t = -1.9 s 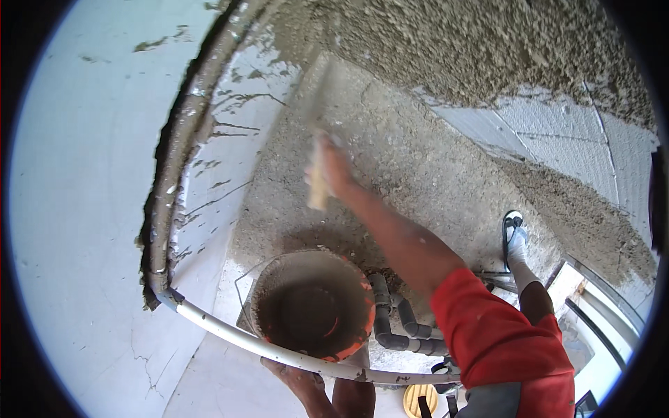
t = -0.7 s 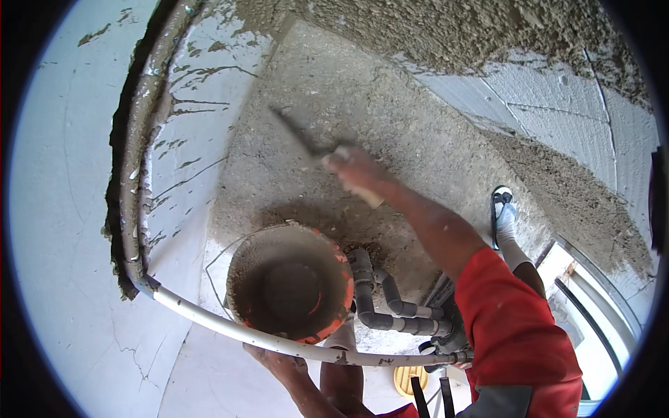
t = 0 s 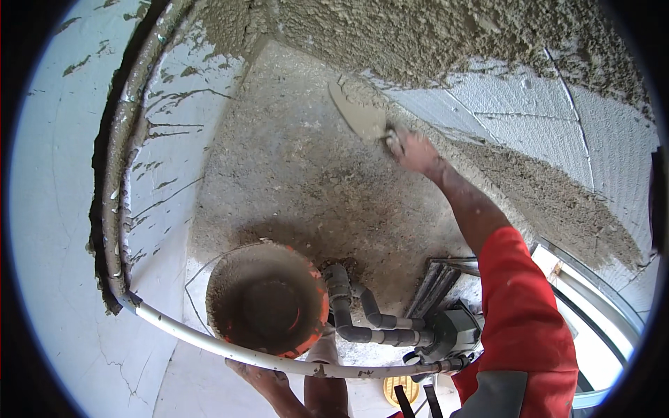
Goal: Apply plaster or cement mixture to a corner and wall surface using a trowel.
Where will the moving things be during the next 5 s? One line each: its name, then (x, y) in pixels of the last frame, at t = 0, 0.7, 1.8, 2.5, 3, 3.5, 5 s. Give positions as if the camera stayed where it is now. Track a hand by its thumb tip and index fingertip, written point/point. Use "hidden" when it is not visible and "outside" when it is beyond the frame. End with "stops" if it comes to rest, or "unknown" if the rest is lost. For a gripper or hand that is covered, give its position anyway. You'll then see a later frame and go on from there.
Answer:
steel trowel with wooden handle: (374, 125) (440, 168) (506, 248) (296, 131) (306, 111) (299, 88) (327, 138)
orange mortar bucket: (268, 300) (264, 340) (297, 417) (267, 333) (266, 313) (273, 311) (273, 319)
left hand: (267, 349)/(256, 347) (264, 373)/(249, 372) outside (276, 375)/(265, 373) (269, 360)/(252, 355) (275, 358)/(259, 352) (276, 359)/(258, 354)
right hand: (392, 141)/(395, 132) (455, 205)/(463, 176) (526, 258)/(538, 210) (295, 148)/(310, 137) (303, 122)/(317, 109) (299, 104)/(319, 92) (326, 157)/(344, 147)

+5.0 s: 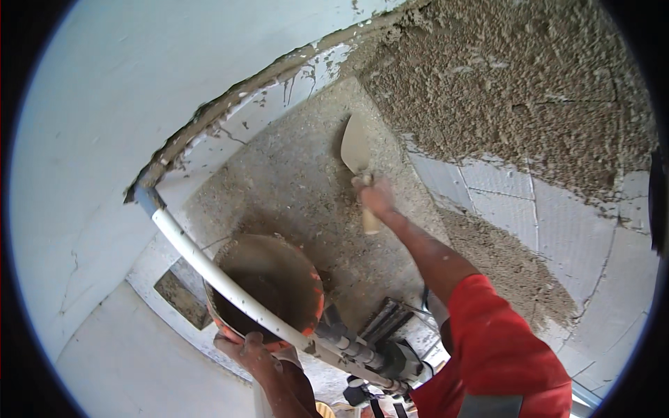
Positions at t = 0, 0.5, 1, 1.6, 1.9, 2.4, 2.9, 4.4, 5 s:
steel trowel with wooden handle: (361, 167) (368, 104) (399, 62) (400, 78) (357, 181) (346, 122) (366, 127) (410, 56) (432, 43)
orange mortar bucket: (264, 293) (269, 279) (276, 280) (276, 282) (273, 278) (269, 276) (272, 276) (272, 279) (272, 282)
left hand: (254, 334)/(232, 326) (253, 322)/(231, 312) (257, 314)/(233, 307) (256, 313)/(235, 304) (248, 306)/(230, 306) (241, 303)/(231, 312) (245, 301)/(236, 309) (259, 318)/(231, 302) (258, 317)/(232, 299)
right hand: (356, 180)/(368, 180) (376, 104)/(367, 106) (409, 62)/(400, 64) (409, 99)/(398, 98) (354, 185)/(353, 185) (330, 138)/(342, 134) (356, 150)/(372, 142) (422, 58)/(415, 61) (442, 42)/(434, 43)

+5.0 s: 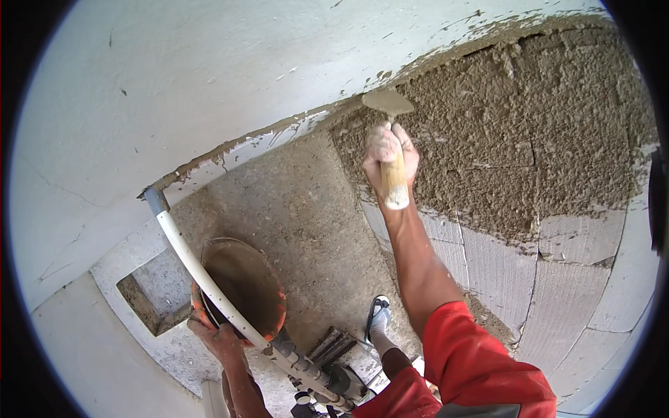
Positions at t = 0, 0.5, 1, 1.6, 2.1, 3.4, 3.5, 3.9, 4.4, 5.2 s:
steel trowel with wooden handle: (390, 123) (371, 155) (387, 122) (393, 146) (322, 195) (300, 168) (296, 165) (320, 179) (377, 321) (365, 216)
left hand: (224, 320)/(202, 302) (225, 322)/(205, 306) (223, 317)/(204, 305) (222, 310)/(198, 302) (221, 306)/(203, 308) (218, 309)/(198, 306) (216, 310)/(196, 308) (212, 308)/(198, 305) (220, 310)/(201, 303) (223, 322)/(199, 308)
right hand: (398, 123)/(391, 124) (383, 156)/(374, 161) (398, 124)/(391, 124) (404, 152)/(391, 154) (315, 206)/(317, 207) (288, 179)/(303, 179) (283, 174)/(293, 173) (313, 199)/(316, 194) (407, 324)/(407, 310) (368, 229)/(374, 227)

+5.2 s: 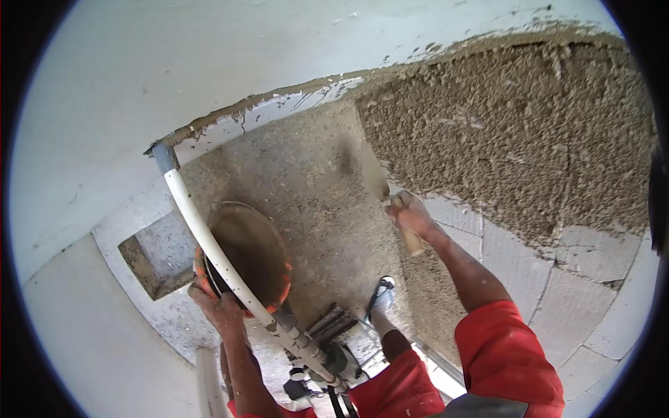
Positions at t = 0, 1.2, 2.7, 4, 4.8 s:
steel trowel with wooden handle: (386, 193) (353, 184) (324, 111) (310, 121) (362, 150)
left hand: (227, 292)/(203, 276) (230, 282)/(208, 275) (209, 283)/(181, 256) (211, 285)/(190, 270) (217, 285)/(191, 265)
right hand: (388, 207)/(394, 206) (345, 208)/(357, 200) (319, 128)/(315, 131) (309, 128)/(299, 137) (364, 159)/(359, 160)

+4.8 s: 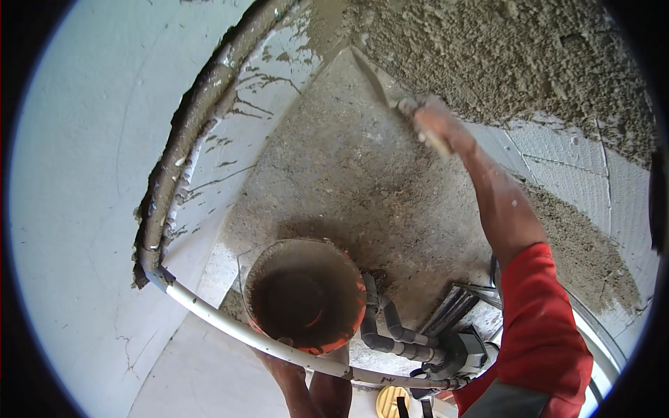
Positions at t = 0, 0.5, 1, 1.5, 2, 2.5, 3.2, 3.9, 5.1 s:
steel trowel with wooden handle: (395, 100) (354, 110) (385, 128) (393, 104) (437, 169) outside (496, 320) hidden (346, 191)
orange mortar bucket: (305, 296) (304, 296) (305, 295) (300, 297) (308, 307) (313, 319) (320, 316) (266, 389) outside
left hand: (287, 340)/(261, 325) (287, 341)/(266, 328) (289, 342)/(258, 323) (275, 324)/(249, 312) (294, 341)/(273, 336) (311, 354)/(289, 346) (313, 353)/(295, 347) outside/(240, 416) outside
right hand: (402, 110)/(401, 113) (361, 116)/(365, 121) (400, 144)/(410, 128) (397, 114)/(414, 105) (475, 199)/(486, 172) (557, 16)/outside (483, 323)/(489, 307) (162, 27)/(238, 30) (293, 134)/(305, 145)

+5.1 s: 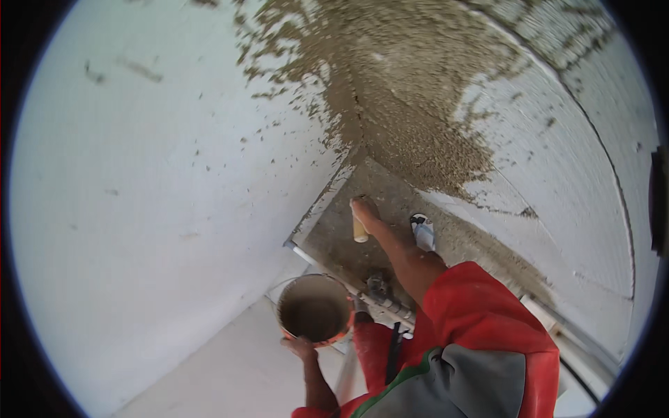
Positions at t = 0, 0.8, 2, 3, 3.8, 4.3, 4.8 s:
steel trowel with wooden handle: (359, 214) (346, 168) (368, 124) (355, 168) (408, 147) hidden hidden
left hand: (302, 333)/(292, 333) (295, 339)/(280, 334) (297, 328)/(285, 322) (292, 319)/(281, 315) unknown
right hand: (348, 202)/(350, 204) (330, 166)/(332, 164) (354, 115)/(356, 115) (337, 146)/(337, 146) (368, 322)/(385, 243) unknown

